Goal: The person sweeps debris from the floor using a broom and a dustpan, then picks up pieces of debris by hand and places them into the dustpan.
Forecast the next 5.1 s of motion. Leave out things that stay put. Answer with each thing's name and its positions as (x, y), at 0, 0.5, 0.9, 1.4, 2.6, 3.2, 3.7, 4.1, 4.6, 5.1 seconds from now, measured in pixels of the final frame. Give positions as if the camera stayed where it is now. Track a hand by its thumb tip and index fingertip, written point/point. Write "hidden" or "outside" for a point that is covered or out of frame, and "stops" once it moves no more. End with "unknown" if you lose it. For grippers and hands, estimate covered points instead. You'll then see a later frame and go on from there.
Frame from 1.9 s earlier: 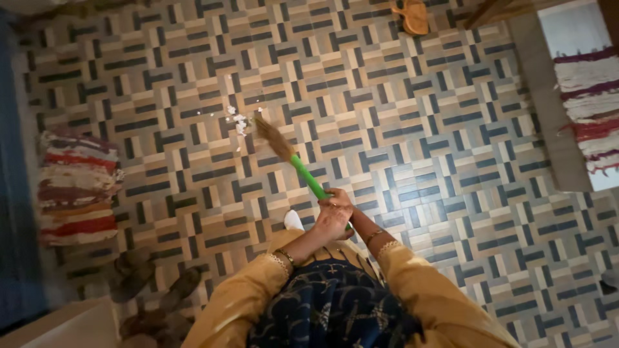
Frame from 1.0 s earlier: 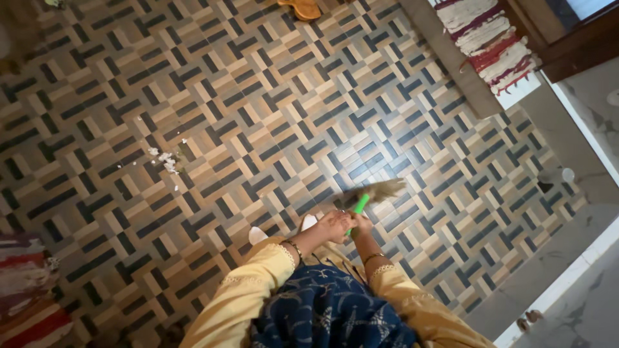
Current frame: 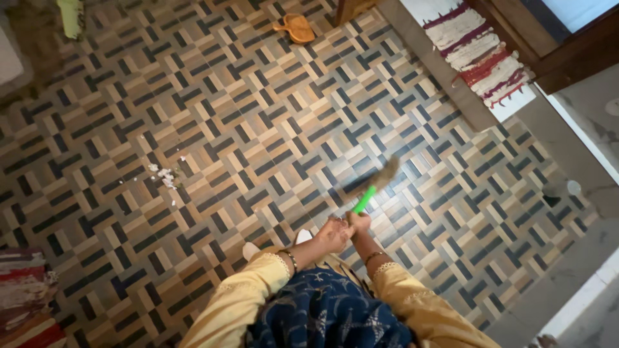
grass broom with green handle: (372, 189) (320, 173) (336, 154) (332, 177) (272, 173) (255, 168) (210, 205) (196, 195) (219, 225) (170, 229)
left hand: (343, 235)/(345, 235) (350, 237)/(344, 226) (345, 238)/(344, 221) (333, 233)/(333, 218) (302, 220)/(303, 212) (294, 221)/(291, 212) (273, 228)/(268, 222) (271, 233)/(263, 226) (277, 253)/(269, 244) (264, 242)/(248, 235)
right hand: (346, 210)/(350, 209) (329, 208)/(332, 202) (331, 198)/(341, 189) (320, 203)/(325, 202) (280, 206)/(284, 202) (267, 202)/(269, 197) (240, 226)/(239, 222) (234, 224)/(233, 217) (238, 248)/(239, 247) (221, 241)/(218, 241)

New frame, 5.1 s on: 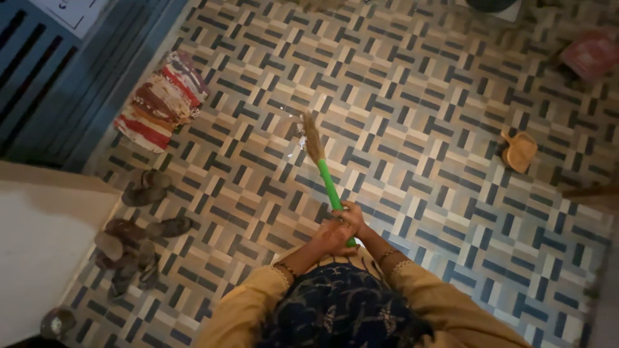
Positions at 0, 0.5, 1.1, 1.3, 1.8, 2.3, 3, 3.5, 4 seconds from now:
grass broom with green handle: (322, 164) (288, 183) (315, 183) (311, 175) (340, 179) (343, 186) (338, 185) (329, 183) (309, 193)
left hand: (356, 249)/(352, 230) (364, 238)/(349, 224) (369, 232)/(352, 220) (365, 238)/(350, 228) (324, 215)/(312, 216) (282, 234)/(279, 243) (281, 241)/(279, 248) (301, 223)/(295, 218) (314, 187)/(320, 194)
right hand: (333, 210)/(331, 207) (326, 212)/(323, 208) (334, 209)/(333, 205) (337, 211)/(335, 205) (372, 206)/(371, 196) (400, 226)/(403, 220) (382, 234)/(387, 230) (378, 220)/(383, 210) (354, 250)/(356, 240)

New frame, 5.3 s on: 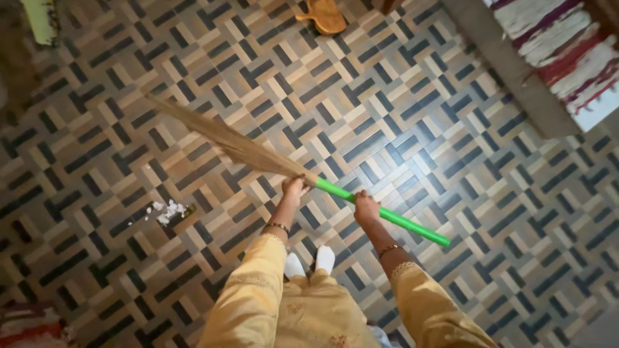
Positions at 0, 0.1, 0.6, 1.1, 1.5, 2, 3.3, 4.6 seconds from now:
grass broom with green handle: (308, 178) (307, 177) (295, 183) (302, 171) (302, 171) (302, 171) (302, 171) hidden
left hand: (305, 174)/(303, 176) (297, 166)/(295, 170) (282, 175)/(279, 176) (269, 176)/(271, 177) (280, 179)/(279, 180) (289, 217)/(281, 198) outside outside
right hand: (363, 208)/(360, 198) (353, 206)/(351, 195) (332, 198)/(328, 192) (328, 202)/(327, 194) (336, 204)/(335, 193) (356, 203)/(354, 185) (103, 331)/(68, 307) outside

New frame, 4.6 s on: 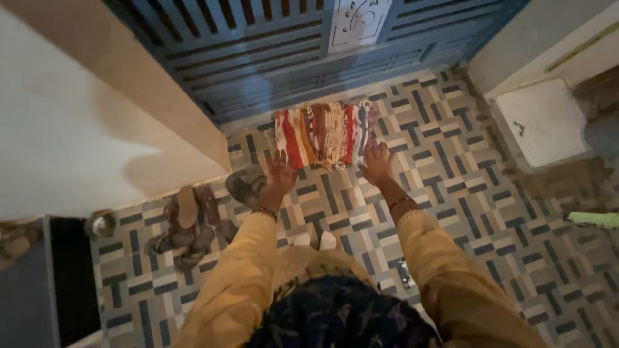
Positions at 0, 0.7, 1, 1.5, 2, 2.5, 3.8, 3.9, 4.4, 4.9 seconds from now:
multicolored striped rag mat: (324, 135) (324, 135) (319, 127) (315, 126) (331, 122) (333, 103) (338, 123) (337, 128) (333, 130) (325, 185)
left hand: (294, 171)/(289, 154) (287, 164)/(286, 158) (282, 162)/(282, 160) (274, 147)/(275, 149) (255, 99)/(255, 96) (230, 74)/(232, 75) (231, 91)/(232, 89) (235, 99)/(235, 98) (235, 119)/(237, 122) (262, 222)/(259, 209)
right hand: (359, 166)/(368, 143) (348, 159)/(353, 143) (358, 161)/(355, 151) (367, 138)/(367, 137) (410, 99)/(411, 96) (450, 79)/(456, 78) (452, 93)/(456, 91) (450, 93)/(452, 92) (434, 89)/(435, 89) (427, 206)/(435, 201)

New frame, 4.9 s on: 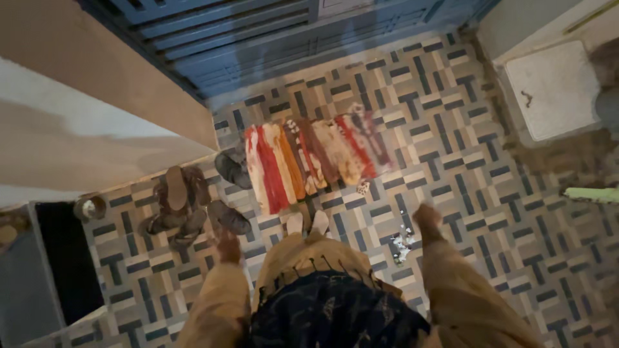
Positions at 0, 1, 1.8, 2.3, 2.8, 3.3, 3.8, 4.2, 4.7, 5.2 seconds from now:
left hand: (234, 226)/(232, 212) (257, 201)/(241, 181) (305, 232)/(312, 210) (413, 345)/(439, 336) outside outside outside outside outside outside
right hand: (413, 210)/(423, 204) (364, 188)/(366, 176) (382, 274)/(399, 259) outside outside outside outside outside outside outside

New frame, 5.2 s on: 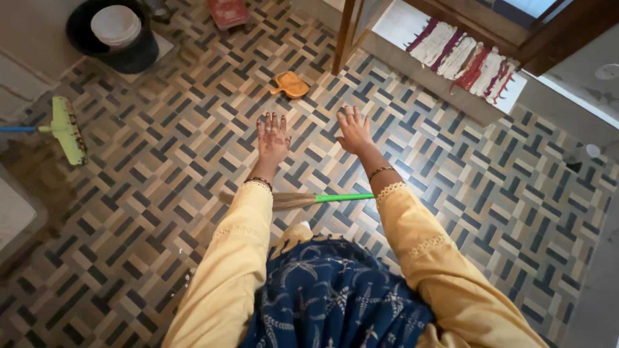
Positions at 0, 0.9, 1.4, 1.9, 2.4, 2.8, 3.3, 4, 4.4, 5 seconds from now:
orange plastic dustpan: (291, 84) (291, 84) (291, 84) (291, 84) (291, 84) (291, 84) (283, 93) (270, 57) (259, 27) (249, 15)
left hand: (289, 138)/(282, 116) (276, 65)/(269, 45) (266, 41)/(256, 23) (248, 24)/(239, 9) (245, 51)/(237, 38) (249, 90)/(245, 81) (268, 95)/(270, 92) (265, 57)/(262, 52) (256, 26)/(249, 19) (241, 39)/(234, 22)
right hand: (338, 139)/(339, 112) (324, 69)/(322, 42) (311, 34)/(305, 9) (290, 13)/outside (280, 39)/(279, 19) (286, 77)/(289, 60) (285, 86)/(291, 86) (287, 47)/(289, 51) (278, 12)/(274, 20) outside

